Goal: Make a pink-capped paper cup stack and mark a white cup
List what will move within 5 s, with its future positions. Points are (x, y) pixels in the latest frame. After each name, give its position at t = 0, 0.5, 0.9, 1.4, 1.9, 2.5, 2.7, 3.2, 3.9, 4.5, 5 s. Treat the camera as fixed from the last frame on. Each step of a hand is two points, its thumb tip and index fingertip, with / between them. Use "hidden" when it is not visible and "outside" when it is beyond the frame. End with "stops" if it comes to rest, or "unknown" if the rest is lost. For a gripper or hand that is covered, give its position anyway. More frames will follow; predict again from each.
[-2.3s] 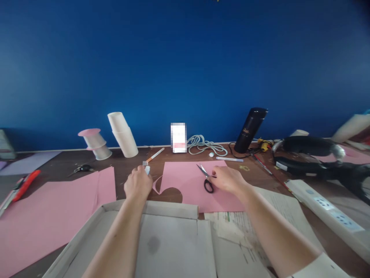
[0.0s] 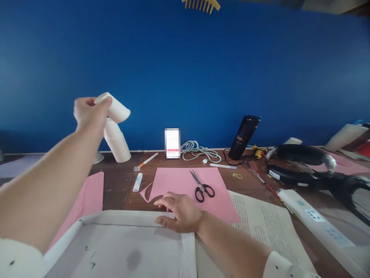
white paper cup: hidden (152, 163) (163, 172) (155, 176) (136, 190) (161, 177) (162, 179) stops
translucent purple pen cap: (234, 168) (234, 168) (234, 168) (234, 168) (234, 168) (234, 168) (234, 168) (234, 168) (234, 168) (234, 168) (225, 165)
right hand: (157, 223)/(155, 204) (162, 209)/(159, 203) (176, 189)/(174, 189) (168, 202)/(172, 207) (167, 201)/(168, 203) (167, 202)/(168, 203) (167, 201)/(168, 202) (168, 202)/(166, 201) (168, 203)/(167, 200) (195, 161)/(191, 162) (225, 162)/(223, 161)

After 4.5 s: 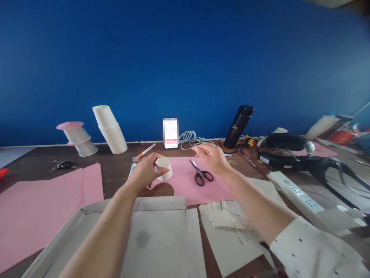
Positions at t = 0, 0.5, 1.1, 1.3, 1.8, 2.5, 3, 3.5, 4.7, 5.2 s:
white paper cup: (164, 168) (162, 169) (162, 169) (162, 169) (163, 168) (161, 160) stops
white marker pen: (227, 155) (227, 155) (215, 145) (208, 134) (189, 157) (188, 161) (186, 160) (186, 159) (188, 157) (191, 154)
translucent purple pen cap: (230, 155) (222, 153) (211, 149) (207, 147) (179, 162) (179, 167) (175, 164) (177, 162) (177, 161) (180, 160)
left hand: (167, 169)/(162, 160) (167, 168)/(163, 161) (167, 169)/(162, 160) (167, 169)/(162, 160) (168, 168)/(163, 161) (164, 163)/(160, 152) (179, 169)/(174, 163) (178, 167)/(170, 168) (178, 166)/(171, 167) (179, 162)/(172, 168)
right hand: (196, 148)/(192, 149) (222, 150)/(219, 150) (219, 149)/(219, 147) (208, 139)/(207, 138) (187, 158)/(187, 156) (186, 161)/(185, 161) (186, 160)/(185, 158) (185, 158)/(184, 158) stops

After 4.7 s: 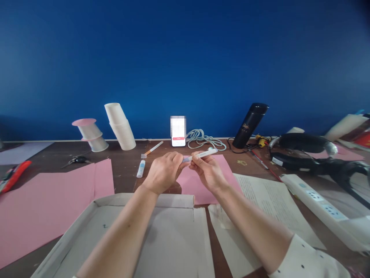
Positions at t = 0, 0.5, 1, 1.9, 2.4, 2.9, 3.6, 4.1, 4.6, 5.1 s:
white paper cup: (170, 157) (170, 157) (170, 157) (170, 157) (170, 157) (170, 157) (170, 157) (170, 157) (172, 167) (172, 168)
white marker pen: (201, 155) (204, 154) (205, 152) (208, 151) (206, 152) (215, 147) (208, 153) (207, 155) (204, 156) (197, 161)
translucent purple pen cap: (187, 159) (190, 159) (191, 158) (193, 159) (192, 161) (181, 154) (157, 166) hidden hidden hidden
left hand: (187, 164)/(180, 164) (188, 160)/(180, 166) (190, 159)/(187, 168) (194, 163)/(187, 167) (192, 164)/(186, 168) (177, 149)/(178, 162) (154, 156)/(154, 154) (177, 161)/(175, 149) (176, 161)/(176, 156) (175, 162)/(176, 156)
right hand: (195, 155)/(194, 156) (196, 154)/(196, 155) (196, 155)/(192, 155) (198, 151)/(197, 159) (198, 153)/(194, 159) (208, 147)/(203, 150) (200, 154)/(198, 159) (201, 154)/(197, 158) (196, 157)/(194, 161) (188, 162)/(187, 167)

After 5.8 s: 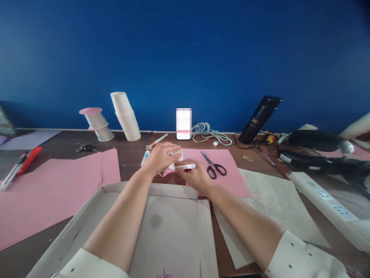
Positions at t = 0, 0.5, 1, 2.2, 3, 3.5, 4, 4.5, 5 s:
white marker pen: (185, 166) (181, 169) (183, 170) (192, 165) (195, 159) (194, 156) (194, 153) (192, 148) (188, 144)
right hand: (178, 169)/(175, 167) (176, 171)/(172, 168) (178, 172)/(174, 169) (187, 169)/(185, 167) (190, 165)/(190, 170) (187, 162)/(188, 167) (188, 159)/(190, 162) (188, 155)/(190, 159) (185, 150)/(187, 155)

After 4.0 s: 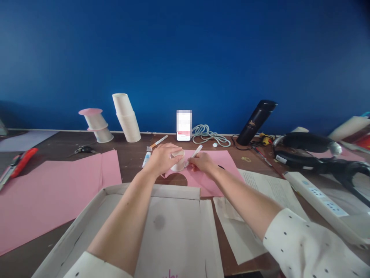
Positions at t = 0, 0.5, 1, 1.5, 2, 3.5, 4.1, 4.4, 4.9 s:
white marker pen: (195, 154) (193, 149) (188, 146) (183, 141) (179, 143) (170, 143) (201, 142) (187, 174) (174, 177)
right hand: (189, 160)/(191, 164) (188, 156)/(191, 160) (186, 152)/(187, 156) (178, 148)/(179, 149) (176, 149)/(178, 149) (168, 151)/(168, 152) (193, 148)/(190, 148) (183, 177)/(177, 175) (178, 175)/(170, 172)

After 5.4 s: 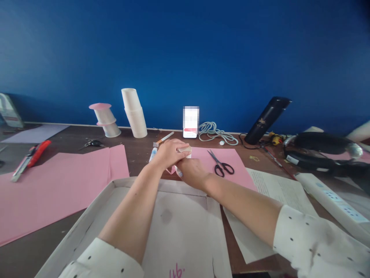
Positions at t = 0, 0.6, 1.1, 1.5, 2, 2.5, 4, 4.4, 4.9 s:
white paper cup: (186, 154) (184, 158) (184, 158) (184, 158) (185, 157) (160, 131) (138, 137) stops
white marker pen: (178, 171) (187, 175) (193, 172) (205, 169) (216, 160) (215, 163) (211, 164) stops
left hand: (190, 152)/(190, 146) (190, 152)/(190, 146) (190, 152)/(190, 146) (190, 152)/(190, 146) (191, 152)/(191, 146) (149, 128)/(146, 126) (157, 142)/(158, 139) (159, 148)/(159, 144) (166, 143)/(167, 139)
right hand: (182, 170)/(178, 170) (183, 174)/(179, 172) (186, 173)/(182, 168) (200, 169)/(193, 165) (208, 158)/(204, 151) (209, 161)/(204, 153) (205, 164)/(201, 155) stops

